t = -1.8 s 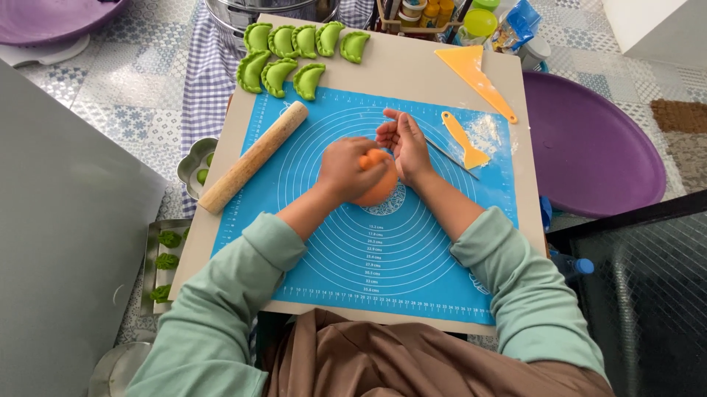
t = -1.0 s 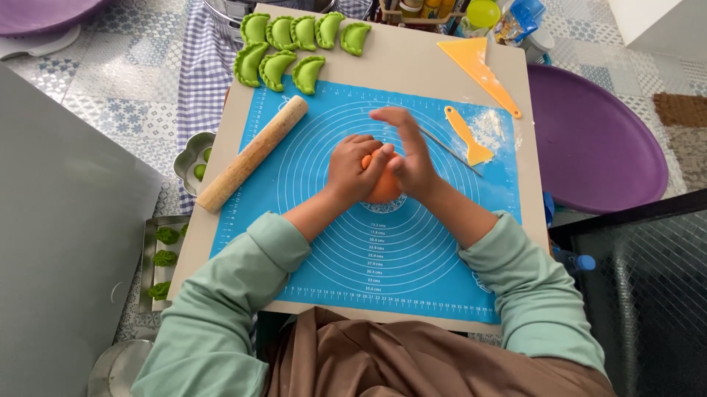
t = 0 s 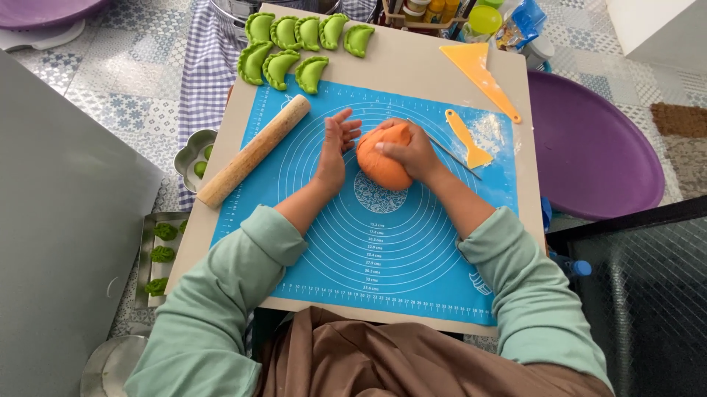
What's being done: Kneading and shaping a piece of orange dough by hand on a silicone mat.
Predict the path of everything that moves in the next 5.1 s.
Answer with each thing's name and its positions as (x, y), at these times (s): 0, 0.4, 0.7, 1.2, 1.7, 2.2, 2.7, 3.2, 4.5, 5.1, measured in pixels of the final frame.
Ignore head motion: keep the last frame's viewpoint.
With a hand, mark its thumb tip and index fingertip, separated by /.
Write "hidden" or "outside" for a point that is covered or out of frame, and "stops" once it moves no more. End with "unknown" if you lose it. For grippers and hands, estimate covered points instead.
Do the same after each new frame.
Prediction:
orange dough ball: (386, 158) (401, 145) (388, 153) (394, 158) (392, 162) (389, 158) (375, 158) (391, 184) stops
left hand: (324, 122)/(352, 110) (371, 140)/(370, 117) (411, 184)/(383, 118) (402, 179)/(403, 137) (404, 179)/(398, 155) (420, 184)/(404, 136) (374, 127)/(369, 142) (400, 170)/(400, 158) (410, 183)/(412, 171) (406, 180)/(412, 169)
right hand: (373, 148)/(373, 128) (404, 111)/(405, 120) (400, 146)/(387, 129) (435, 125)/(370, 115) (408, 122)/(371, 129) (427, 136)/(402, 88) (435, 112)/(394, 96) (395, 122)/(378, 116) (384, 129)/(368, 129) (383, 129)/(369, 129)

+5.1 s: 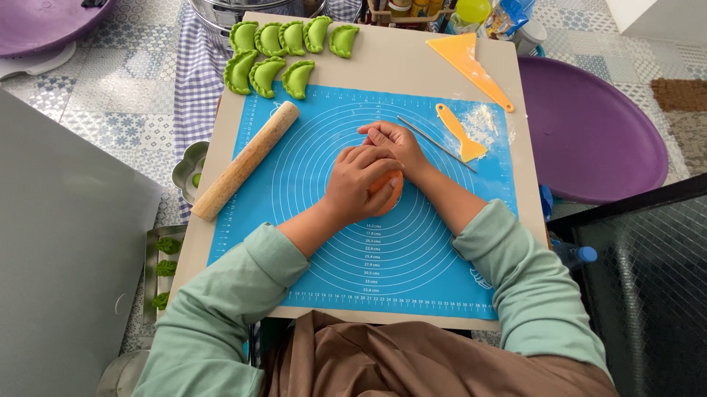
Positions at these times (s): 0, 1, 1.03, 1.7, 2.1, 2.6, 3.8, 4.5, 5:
orange dough ball: (383, 183) (384, 183) (384, 183) (383, 182) (383, 182) (383, 183) (384, 183) (386, 179) (353, 154)
left hand: (397, 179)/(402, 168) (397, 179)/(402, 167) (397, 179)/(402, 167) (396, 180)/(401, 168) (396, 180)/(402, 167) (395, 181)/(402, 167) (396, 180)/(402, 167) (398, 191)/(391, 166) (344, 130)/(340, 134)

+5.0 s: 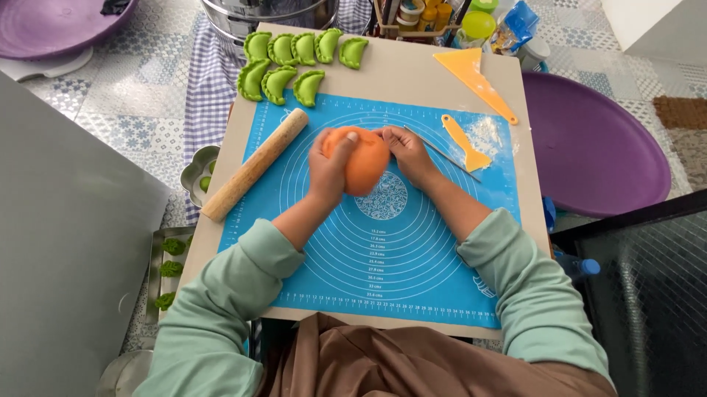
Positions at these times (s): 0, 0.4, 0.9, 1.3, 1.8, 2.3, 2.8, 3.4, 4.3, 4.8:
orange dough ball: (360, 159) (391, 190) (370, 187) (373, 187) (402, 156) (387, 179) (394, 183) (380, 177) (394, 176) (403, 165)
left hand: (353, 135)/(348, 139) (405, 173)/(395, 160) (358, 158)/(357, 127) (313, 142)/(335, 131) (332, 146)/(350, 139) (406, 214)/(379, 148) (405, 210)/(397, 166) (402, 210)/(378, 149) (345, 160)/(353, 138) (348, 161)/(356, 140)
right hand: (386, 125)/(369, 131) (414, 123)/(375, 125) (344, 221)/(348, 146) (351, 181)/(360, 167) (403, 116)/(400, 124) (396, 150)/(380, 155) (382, 162)/(371, 139) (355, 185)/(358, 125) (381, 159)/(373, 157) (399, 135)/(381, 142)

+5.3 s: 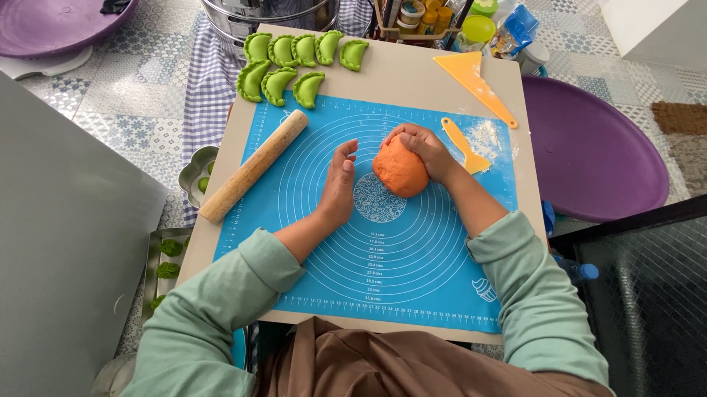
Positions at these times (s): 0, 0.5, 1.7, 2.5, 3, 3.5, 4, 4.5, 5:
orange dough ball: (401, 168) (400, 167) (400, 166) (416, 145) (388, 193) (395, 187) (388, 179) stops
left hand: (346, 163)/(356, 142) (346, 162)/(357, 142) (361, 165)/(364, 146) (359, 164)/(364, 146) (374, 181)/(368, 148) (411, 220)/(413, 164) (397, 206)/(394, 155) (400, 215)/(386, 152) (395, 211)/(385, 152)
right hand: (398, 136)/(381, 143) (398, 135)/(380, 143) (398, 134)/(382, 140) (429, 109)/(413, 122) (372, 158)/(376, 169) (388, 143)/(370, 150) (386, 131)/(372, 137) (482, 116)/(490, 105) (499, 119)/(495, 112)

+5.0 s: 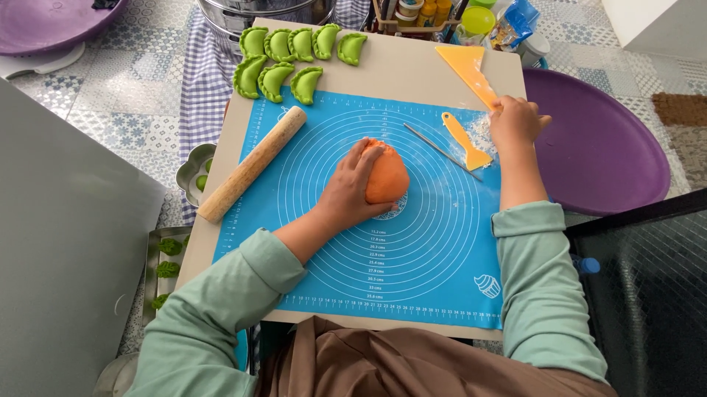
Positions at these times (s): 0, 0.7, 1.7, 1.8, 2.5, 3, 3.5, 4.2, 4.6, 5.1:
orange dough ball: (386, 174) (385, 174) (385, 174) (385, 174) (385, 174) (386, 175) (385, 174) (384, 173) (368, 159) (392, 185)
large yellow triangular dough scraper: (471, 71) (470, 65) (515, 26) (541, 31) (545, 72) (547, 76) (536, 68) (550, 58) (536, 40) (500, 39)
left hand: (395, 209)/(384, 150) (395, 209)/(384, 150) (395, 208)/(384, 150) (396, 209)/(385, 150) (396, 208)/(385, 150) (397, 208)/(385, 150) (396, 209)/(384, 150) (398, 205)/(383, 147) (381, 170)/(353, 131) (407, 208)/(387, 156)
right hand: (499, 113)/(495, 107) (497, 114)/(497, 101) (507, 90)/(511, 83) (514, 85)/(518, 82) (501, 77)/(494, 81) (503, 79)/(501, 74) (479, 91)/(487, 84) (494, 84)/(490, 81) (510, 75)/(493, 94) (502, 79)/(481, 108)

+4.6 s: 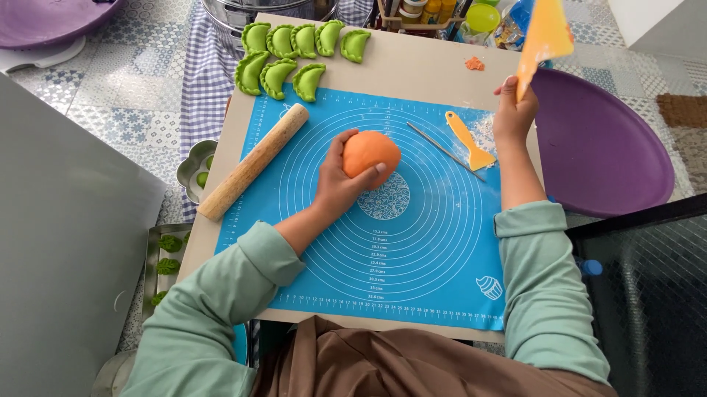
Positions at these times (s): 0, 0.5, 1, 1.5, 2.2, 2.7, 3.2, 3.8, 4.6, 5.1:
orange dough ball: (371, 158) (395, 184) (395, 176) (395, 157) (390, 144) (370, 130) (402, 165) (400, 157) stops
large yellow triangular dough scraper: (544, 39) (507, 37) (502, 34) (497, 36) (491, 37) (499, 33) (489, 39) (485, 40) (476, 45) (472, 47)
left hand: (384, 168)/(357, 129) (410, 207)/(390, 155) (407, 203)/(413, 162) (392, 160)/(400, 129) (386, 166)/(385, 116) (378, 140)/(355, 103) (403, 212)/(398, 133) (394, 180)/(394, 132) stops
right hand: (516, 73)/(498, 93) (508, 78)/(486, 107) (507, 78)/(485, 107) (501, 81)/(482, 109) (497, 79)/(480, 111) (503, 78)/(482, 110) (496, 81)/(481, 110) (494, 81)/(480, 111) (489, 81)/(479, 113) (486, 83)/(478, 114)

